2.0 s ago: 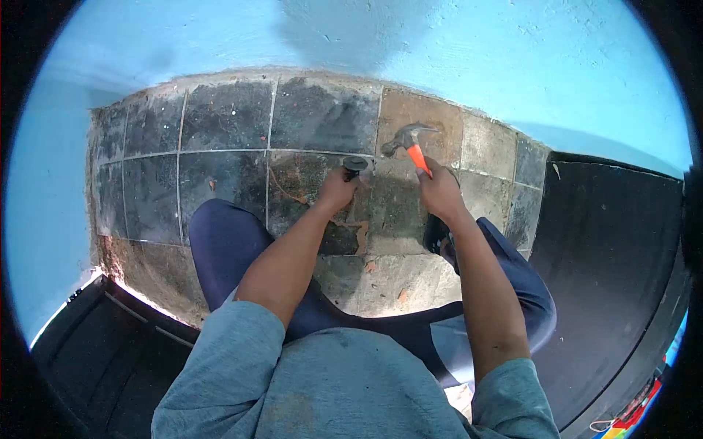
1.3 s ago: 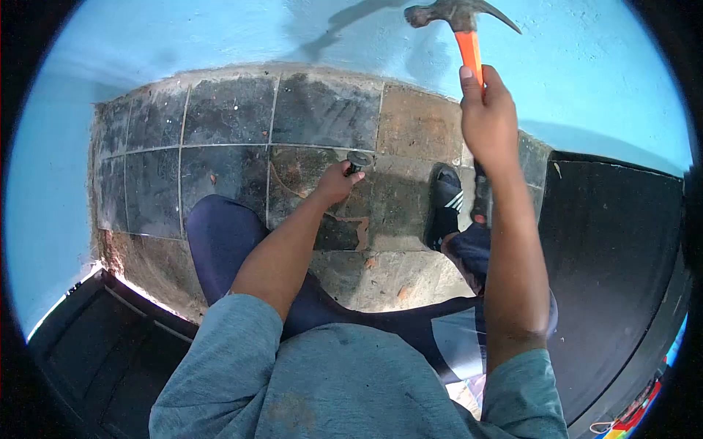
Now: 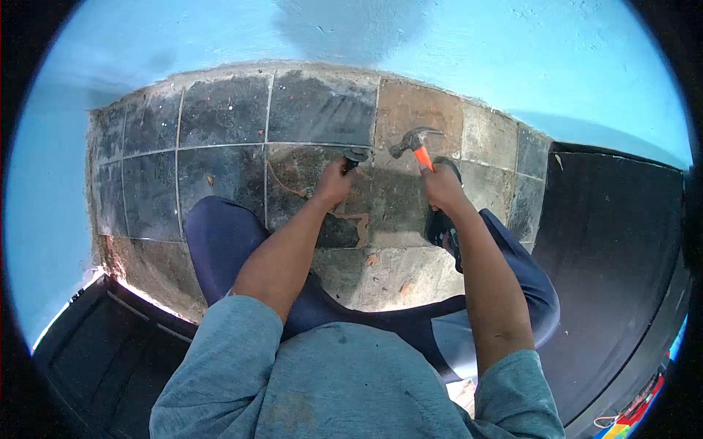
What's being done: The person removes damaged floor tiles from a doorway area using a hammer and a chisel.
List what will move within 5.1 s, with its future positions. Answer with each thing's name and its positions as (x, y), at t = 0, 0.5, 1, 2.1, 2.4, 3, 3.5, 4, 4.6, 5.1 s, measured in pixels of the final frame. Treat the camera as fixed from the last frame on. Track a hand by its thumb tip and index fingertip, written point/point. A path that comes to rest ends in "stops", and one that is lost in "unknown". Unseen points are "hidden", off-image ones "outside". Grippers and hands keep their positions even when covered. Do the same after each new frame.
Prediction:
claw hammer with orange and black handle: (426, 164) (427, 159) (416, 121) (431, 166) (435, 103) (434, 89) (420, 157) (440, 126) (426, 111) (408, 149)
right hand: (421, 166)/(427, 181) (424, 161)/(429, 175) (410, 130)/(420, 137) (429, 169)/(437, 178) (429, 106)/(442, 115) (425, 92)/(437, 100) (415, 164)/(424, 170) (435, 129)/(444, 140) (420, 115)/(429, 119) (405, 157)/(412, 160)

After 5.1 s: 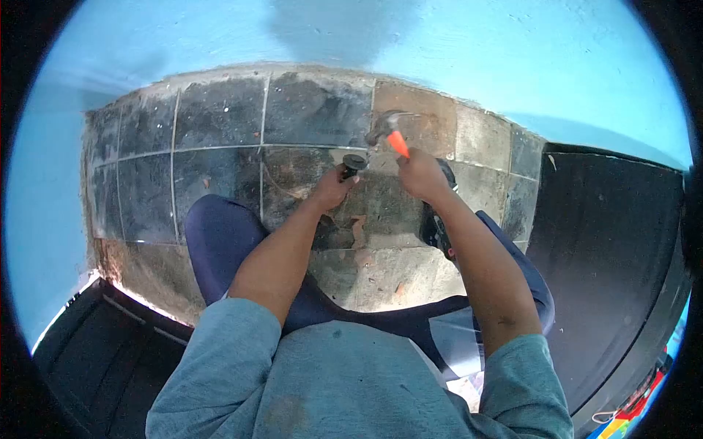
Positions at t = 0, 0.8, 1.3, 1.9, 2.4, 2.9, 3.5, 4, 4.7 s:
claw hammer with orange and black handle: (403, 151) (436, 129) (409, 158) (414, 138) (399, 125) (426, 76) (412, 171) (482, 123) (484, 117)
dark chisel with round hand guard: (348, 173) (353, 175) (355, 179) (344, 184) (344, 185) (346, 185) (344, 179) (369, 189) (365, 187)
left hand: (358, 176)/(353, 168) (364, 176)/(354, 172) (370, 182)/(359, 180) (360, 183)/(347, 177) (357, 186)/(350, 179) (360, 186)/(347, 186) (358, 182)/(350, 173) (376, 200)/(368, 193) (373, 196)/(363, 188)
right hand: (401, 159)/(407, 162) (431, 129)/(438, 141) (408, 163)/(417, 166) (408, 141)/(416, 149) (393, 128)/(403, 138) (413, 84)/(424, 90) (408, 176)/(415, 180) (476, 123)/(477, 136) (475, 115)/(473, 129)

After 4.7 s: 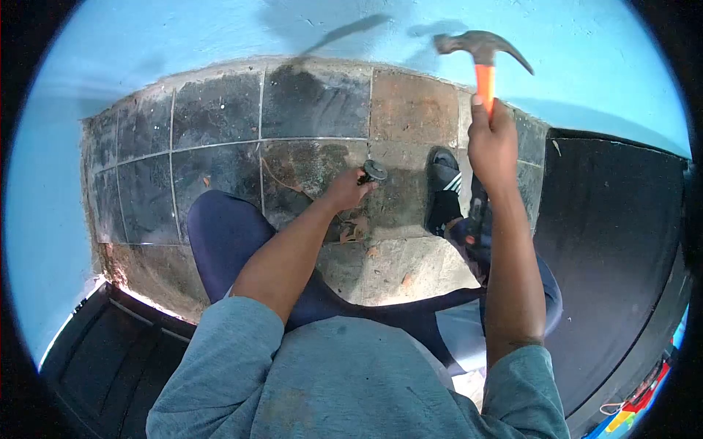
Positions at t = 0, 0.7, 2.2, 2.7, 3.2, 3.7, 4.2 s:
claw hammer with orange and black handle: (485, 101) (430, 161) (417, 161) (423, 138) (413, 142) (450, 93) (427, 131)
dark chisel with round hand guard: (367, 178) (348, 158) (354, 164) (345, 163) (334, 152) (347, 158) (346, 158)
left hand: (375, 186)/(365, 179) (361, 163)/(353, 158) (364, 170)/(357, 163) (354, 167)/(348, 159) (345, 157)/(335, 156) (358, 164)/(347, 160) (356, 164)/(346, 157)
right hand: (476, 99)/(475, 114) (424, 162)/(430, 171) (412, 164)/(419, 171) (417, 142)/(424, 153) (406, 145)/(415, 153) (442, 97)/(446, 111) (425, 136)/(430, 143)

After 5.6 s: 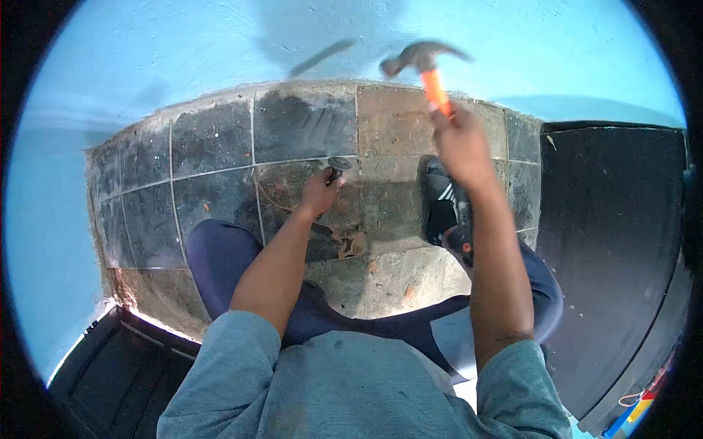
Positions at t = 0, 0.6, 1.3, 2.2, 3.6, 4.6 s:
claw hammer with orange and black handle: (442, 105) (395, 148) (399, 158) (479, 92) (590, 242) (528, 151)
dark chisel with round hand guard: (334, 175) (337, 179) (330, 174) (327, 170) (314, 182) (361, 269)
left hand: (344, 179)/(334, 173) (349, 184)/(342, 176) (341, 175)/(333, 171) (334, 176)/(325, 170) (323, 181)/(314, 186) (369, 260)/(364, 256)
right hand: (433, 105)/(437, 124) (395, 154)/(403, 155) (396, 164)/(404, 169) (460, 84)/(462, 100) (601, 232)/(568, 245) (528, 143)/(518, 158)

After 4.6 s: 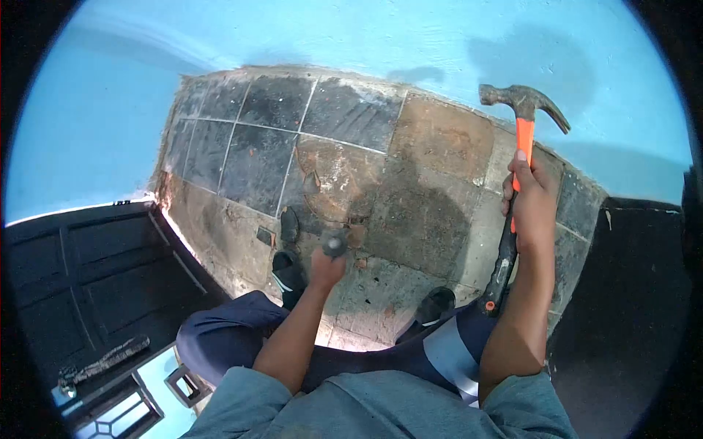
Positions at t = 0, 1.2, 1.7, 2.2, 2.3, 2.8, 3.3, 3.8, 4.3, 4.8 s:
claw hammer with orange and black handle: (522, 161) (487, 145) (490, 161) (522, 231) (517, 242) (462, 276) (440, 304) (435, 298) (431, 296) (424, 294)
dark chisel with round hand guard: (333, 248) (320, 238) (388, 230) (359, 174) (359, 176) (358, 170) (366, 170) (361, 171) (353, 186) (353, 174)
left hand: (344, 244)/(342, 239) (330, 229)/(327, 223) (402, 234)/(401, 227) (372, 178)/(368, 184) (370, 180)/(365, 185) (364, 169)/(363, 173) (373, 167)/(369, 176) (366, 166)/(362, 174) (361, 188)/(358, 186) (363, 172)/(363, 181)
right hand: (521, 149)/(509, 169) (482, 135)/(478, 154) (486, 152)/(481, 171) (523, 225)/(510, 239) (518, 238)/(505, 252) (464, 271)/(451, 282) (440, 299)/(431, 309) (433, 294)/(426, 306) (429, 293)/(421, 304) (420, 291)/(415, 303)

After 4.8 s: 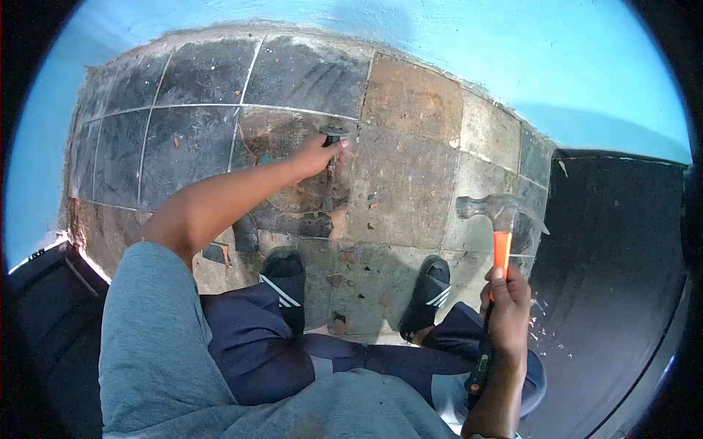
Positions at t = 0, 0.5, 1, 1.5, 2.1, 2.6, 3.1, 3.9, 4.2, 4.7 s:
claw hammer with orange and black handle: (500, 268) (437, 212) (399, 62) (420, 37) (404, 126) (492, 47) (439, 21) (480, 85) (507, 122) (518, 104)
dark chisel with round hand guard: (332, 146) (327, 146) (328, 149) (328, 150) (312, 145) (332, 146) (333, 149) (349, 161) (327, 149) (349, 173)
left hand: (348, 141)/(344, 153) (341, 148)/(335, 154) (344, 149)/(335, 157) (345, 150)/(336, 157) (330, 141)/(324, 158) (345, 147)/(334, 159) (349, 149)/(337, 161) (365, 164)/(356, 160) (341, 152)/(326, 163) (359, 182)/(350, 179)
right hand: (498, 265)/(487, 281) (429, 217)/(434, 221) (390, 66)/(402, 50) (407, 34)/(414, 34) (398, 131)/(402, 130) (481, 41)/(481, 37) (429, 27)/(434, 22) (477, 91)/(478, 81) (506, 129)/(503, 123) (513, 108)/(504, 107)

